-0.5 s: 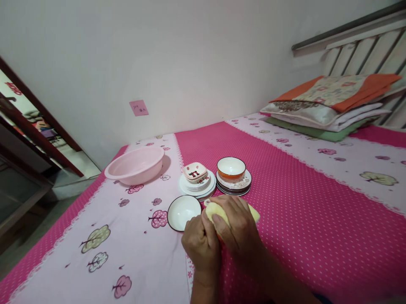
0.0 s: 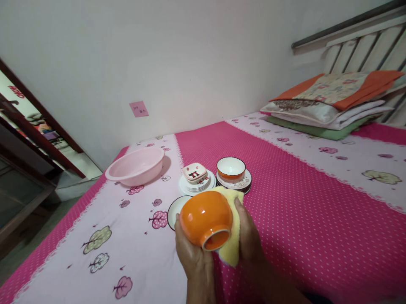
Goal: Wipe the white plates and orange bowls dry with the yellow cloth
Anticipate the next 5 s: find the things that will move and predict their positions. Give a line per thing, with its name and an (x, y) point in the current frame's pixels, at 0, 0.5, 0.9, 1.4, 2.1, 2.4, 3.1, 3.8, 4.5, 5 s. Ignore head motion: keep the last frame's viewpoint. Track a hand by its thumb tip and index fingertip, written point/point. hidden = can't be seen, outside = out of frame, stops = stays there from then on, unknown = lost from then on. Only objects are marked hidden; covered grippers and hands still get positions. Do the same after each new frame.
orange bowl with white inside: (206, 220) (219, 221) (215, 229) (213, 222) (195, 203) (198, 204) (207, 209) (211, 214) (194, 203) (217, 214)
yellow cloth: (233, 221) (247, 229) (233, 216) (230, 209) (217, 207) (215, 205) (226, 210) (223, 205) (218, 248) (243, 215)
left hand: (180, 212)/(185, 215) (187, 203)/(200, 204) (198, 203)/(205, 216) (195, 206)/(200, 202) (184, 212)/(191, 198) unknown

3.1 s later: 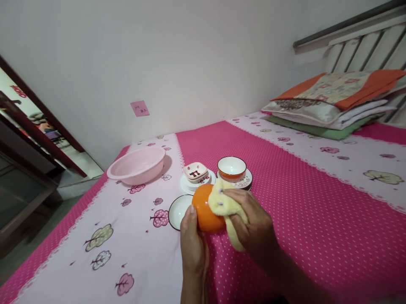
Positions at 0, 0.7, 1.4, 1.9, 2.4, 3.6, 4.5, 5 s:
orange bowl with white inside: (207, 208) (212, 212) (194, 202) (218, 213) (217, 217) (208, 213) (211, 215) (212, 219)
yellow cloth: (227, 209) (223, 204) (219, 246) (243, 214) (250, 223) (256, 197) (229, 235) (250, 224)
left hand: (192, 205)/(198, 199) (208, 205)/(214, 209) (190, 209)/(197, 212) (210, 207)/(209, 223) (196, 205)/(204, 195) (186, 205)/(199, 195) (204, 207)/(203, 193) (202, 219)/(199, 196)
right hand: (234, 209)/(223, 197) (226, 210)/(219, 194) (215, 220)/(216, 221) (239, 195)/(242, 199) (246, 193)/(230, 201) (268, 209)/(254, 188) (222, 224)/(213, 220) unknown

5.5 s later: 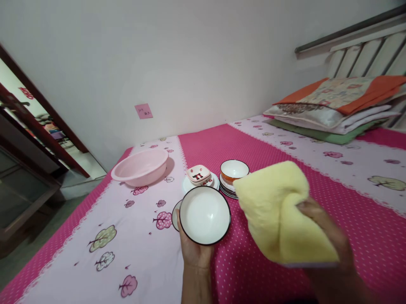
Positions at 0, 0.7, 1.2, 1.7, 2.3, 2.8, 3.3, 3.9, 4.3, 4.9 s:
orange bowl with white inside: (205, 215) (214, 221) (217, 218) (218, 221) (214, 223) (228, 248) (224, 238) (231, 221) (221, 217) (230, 215)
yellow cloth: (281, 215) (224, 216) (243, 251) (246, 251) (280, 195) (228, 215) (236, 212) (246, 207) (245, 205) (252, 208)
left hand: (179, 210)/(190, 198) (202, 205)/(212, 197) (214, 221)/(202, 193) (208, 221)/(206, 195) (187, 206)/(204, 199) (215, 210)/(225, 198) (221, 218)/(225, 205) (248, 238)/(224, 197) (231, 220)/(210, 192) (233, 225)/(221, 196)
right hand: (291, 199)/(269, 192) (226, 220)/(216, 213) (225, 213)/(217, 212) (229, 208)/(217, 204) (287, 184)/(285, 181) (237, 225)/(217, 199) (236, 218)/(225, 195) (249, 210)/(239, 193) (232, 207)/(235, 186) (231, 206)/(233, 193)

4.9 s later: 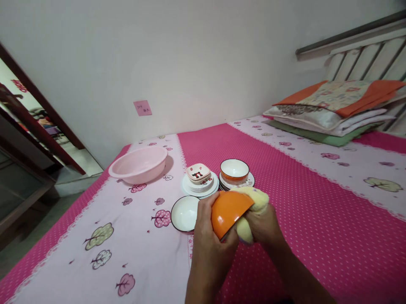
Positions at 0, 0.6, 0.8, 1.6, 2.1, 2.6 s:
orange bowl with white inside: (230, 213) (223, 215) (216, 206) (202, 201) (206, 202) (258, 264)
yellow cloth: (252, 206) (243, 207) (233, 219) (246, 214) (249, 205) (279, 217)
left hand: (234, 223)/(223, 194) (213, 220)/(213, 204) (205, 211)/(204, 206) (209, 212)/(210, 210) (212, 215)/(213, 213) (240, 237)/(242, 228)
right hand: (231, 204)/(234, 192) (236, 206)/(237, 186) (225, 206)/(226, 205) (239, 204)/(234, 202) (247, 195)/(242, 188) (273, 221)/(250, 203)

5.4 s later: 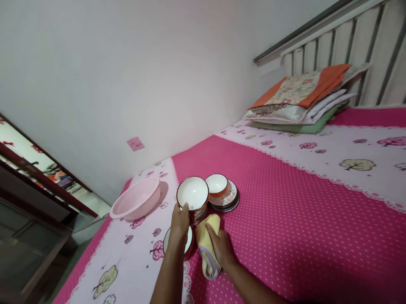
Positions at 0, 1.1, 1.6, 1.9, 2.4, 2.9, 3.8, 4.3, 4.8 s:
orange bowl with white inside: (193, 195) hidden (214, 182) stops
red bowl with white inside: (178, 241) (178, 241) (178, 241) (178, 241) (178, 241) (179, 244) (165, 221) (173, 229) (176, 232)
right hand: (207, 223)/(206, 237) (205, 222)/(204, 236) (205, 222)/(204, 237) (206, 223)/(205, 238) (206, 225)/(205, 237) (206, 227)/(206, 241) (213, 228)/(211, 229) unknown

